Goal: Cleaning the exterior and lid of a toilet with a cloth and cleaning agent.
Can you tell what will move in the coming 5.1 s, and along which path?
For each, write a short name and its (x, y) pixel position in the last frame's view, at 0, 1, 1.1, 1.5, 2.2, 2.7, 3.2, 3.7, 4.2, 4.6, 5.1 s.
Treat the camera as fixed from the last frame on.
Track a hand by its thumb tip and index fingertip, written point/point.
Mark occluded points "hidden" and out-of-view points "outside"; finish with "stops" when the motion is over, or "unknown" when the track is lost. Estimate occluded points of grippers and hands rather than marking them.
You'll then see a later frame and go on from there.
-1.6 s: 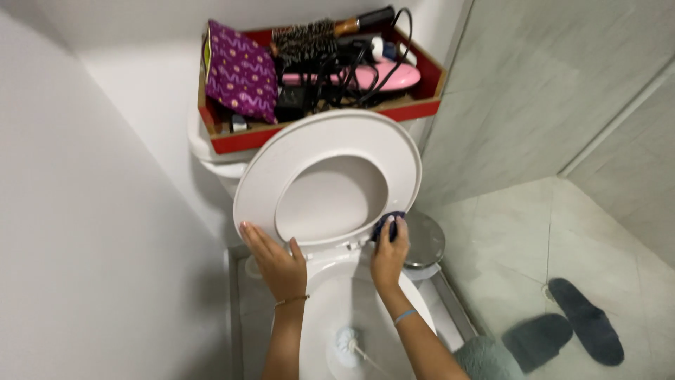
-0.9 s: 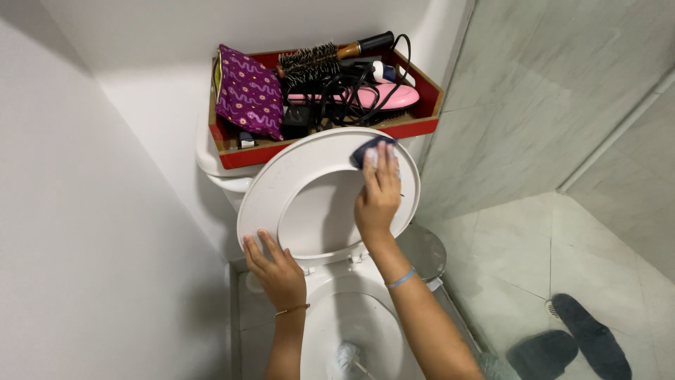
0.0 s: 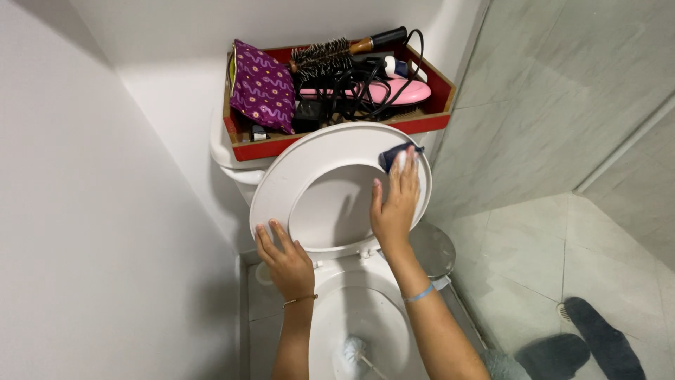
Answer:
dark blue cloth: (398, 157) (410, 173) (415, 190) (405, 221) (410, 180) (368, 157) (293, 179) (389, 152) (281, 186) (390, 154) (401, 229)
right hand: (377, 179)/(399, 152) (399, 193)/(409, 164) (402, 207)/(416, 183) (404, 227)/(417, 211) (419, 184)/(424, 168) (367, 176)/(364, 165) (302, 198)/(289, 192) (372, 176)/(388, 148) (289, 216)/(273, 192) (375, 176)/(387, 151) (398, 231)/(410, 222)

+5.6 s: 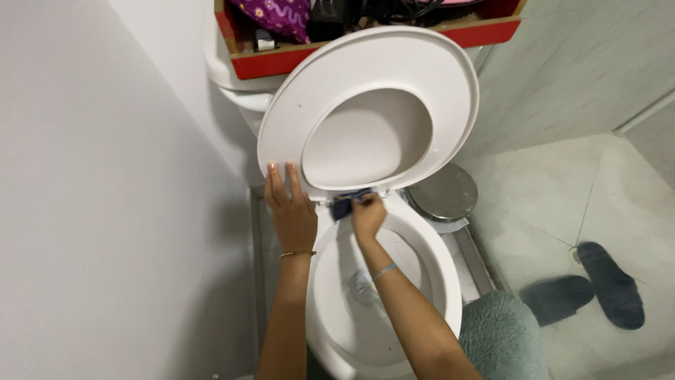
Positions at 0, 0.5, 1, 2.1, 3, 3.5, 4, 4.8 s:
dark blue cloth: (348, 204) (385, 194) (350, 206) (328, 216) (325, 234) (337, 220) (371, 202) (335, 224)
white toilet seat and lid: (368, 118) (376, 118) (379, 119) (381, 118) (389, 120) (391, 119) (387, 119) (383, 123)
left hand: (300, 191)/(289, 163) (288, 204)/(295, 171) (287, 222)/(301, 179) (303, 228)/(313, 196) (305, 235)/(318, 207) stops
right hand: (354, 199)/(362, 198) (390, 189)/(396, 188) (344, 217)/(344, 208) (339, 229)/(330, 221) (329, 250)/(313, 244) (346, 228)/(332, 219) (371, 217)/(367, 199) (343, 239)/(333, 216)

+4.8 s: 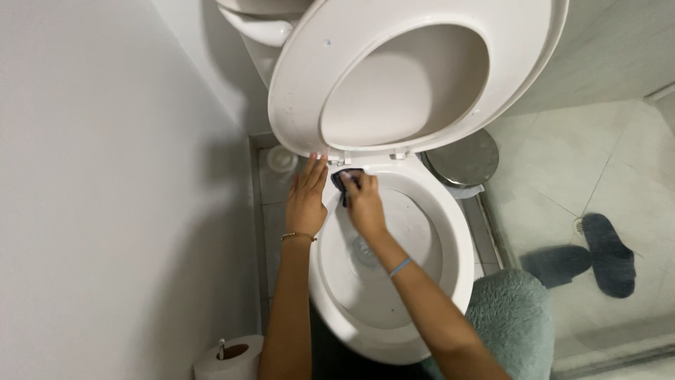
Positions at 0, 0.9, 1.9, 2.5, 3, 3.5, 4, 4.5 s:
dark blue cloth: (346, 180) (339, 184) (332, 180) (340, 207) (313, 250) (341, 174) (368, 167) (402, 171)
left hand: (313, 196)/(330, 164) (305, 192)/(328, 164) (318, 175)/(326, 150) (321, 176)/(328, 150) (322, 176)/(329, 152) (322, 175)/(329, 154) (325, 178)/(330, 152) (327, 177)/(329, 153)
right hand: (354, 197)/(344, 172) (340, 179)/(335, 171) (329, 206)/(317, 197) (342, 204)/(339, 190) (318, 278)/(307, 272) (332, 196)/(327, 174) (357, 171)/(373, 150) (414, 164)/(405, 152)

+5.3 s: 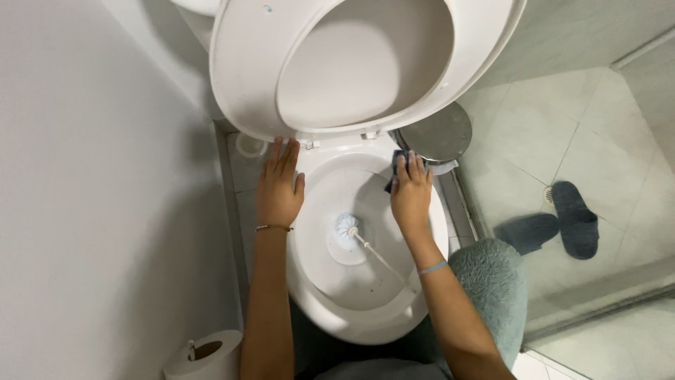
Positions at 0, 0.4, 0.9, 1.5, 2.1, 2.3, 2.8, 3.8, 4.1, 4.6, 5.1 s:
dark blue cloth: (400, 166) (386, 158) (384, 148) (364, 155) (362, 143) (372, 149) (321, 156) (388, 146) (397, 149) (399, 151) (403, 158)
white toilet seat and lid: (366, 47) (363, 45) (364, 43) (362, 44) (363, 41) (363, 38) (360, 39) (353, 39) (351, 41) (346, 42) (338, 41)
left hand: (301, 173)/(296, 141) (304, 175)/(301, 148) (307, 176)/(304, 161) (306, 177)/(304, 165) (306, 179)/(303, 164) (306, 177)/(302, 164) (298, 178)/(301, 164) (301, 178)/(304, 160) (305, 178)/(304, 161) (332, 176)/(323, 146) (335, 175)/(324, 142)
right hand: (398, 179)/(401, 156) (392, 166)/(387, 148) (369, 165)/(382, 142) (360, 174)/(363, 145) (359, 154)/(365, 133) (374, 167)/(374, 140) (325, 172)/(313, 147) (372, 168)/(383, 138) (384, 169)/(398, 140) (385, 164)/(399, 137) (391, 167)/(408, 142)

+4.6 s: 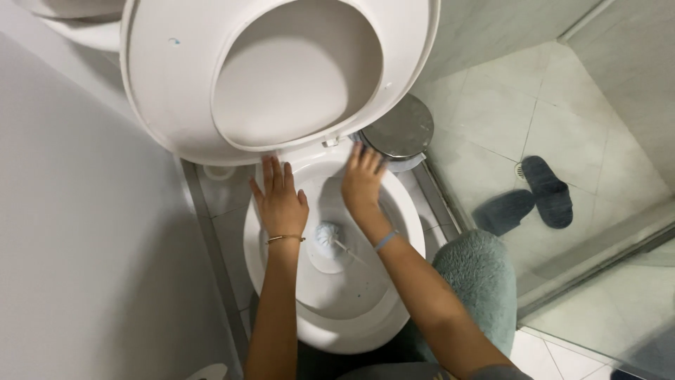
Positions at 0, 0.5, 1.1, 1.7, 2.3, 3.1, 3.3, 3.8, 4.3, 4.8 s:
dark blue cloth: (364, 155) (369, 162) (406, 207) (367, 161) (394, 190) (400, 188) (409, 213) (410, 216) (410, 216) (406, 226)
white toilet seat and lid: (290, 58) (283, 58) (272, 59) (281, 58) (280, 57) (274, 66) (270, 68) (270, 63) stops
left hand: (300, 191)/(286, 163) (303, 190)/(286, 159) (302, 190)/(285, 162) (299, 189)/(281, 161) (298, 188)/(283, 160) (299, 189)/(284, 161) (302, 186)/(286, 156) (317, 173)/(303, 142) (311, 173)/(298, 136) (313, 174)/(296, 137)
right hand: (353, 170)/(361, 142) (358, 173)/(371, 146) (390, 221)/(409, 195) (364, 176)/(368, 147) (403, 196)/(392, 188) (409, 200)/(397, 180) (413, 235)/(402, 208) (412, 235)/(401, 209) (410, 236)/(402, 210) (411, 233)/(401, 223)

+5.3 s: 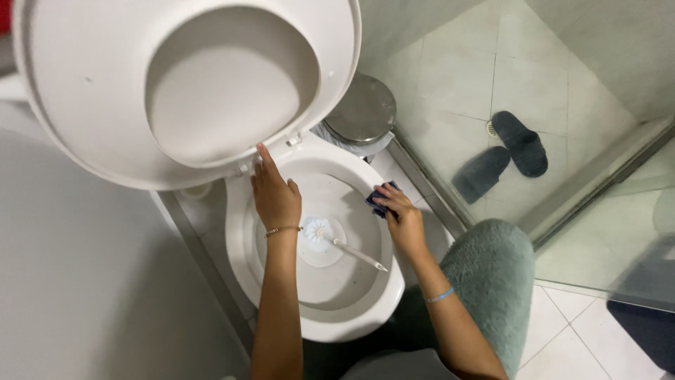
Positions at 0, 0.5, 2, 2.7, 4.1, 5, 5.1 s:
dark blue cloth: (383, 197) (382, 196) (402, 258) (401, 247) (398, 234) (396, 253) (396, 253)
white toilet seat and lid: (216, 71) (218, 74) (221, 101) (217, 131) (234, 74) (243, 68) (251, 80)
left hand: (289, 180)/(256, 147) (289, 179)/(258, 146) (289, 177)/(260, 142) (281, 177)/(260, 142) (277, 176)/(260, 137) (272, 178)/(248, 144) (277, 176)/(255, 147)
right hand: (389, 211)/(375, 199) (385, 210)/(373, 195) (399, 274)/(396, 245) (400, 263)/(388, 245) (396, 246)/(384, 231) (396, 260)/(386, 252) (396, 259)/(386, 251)

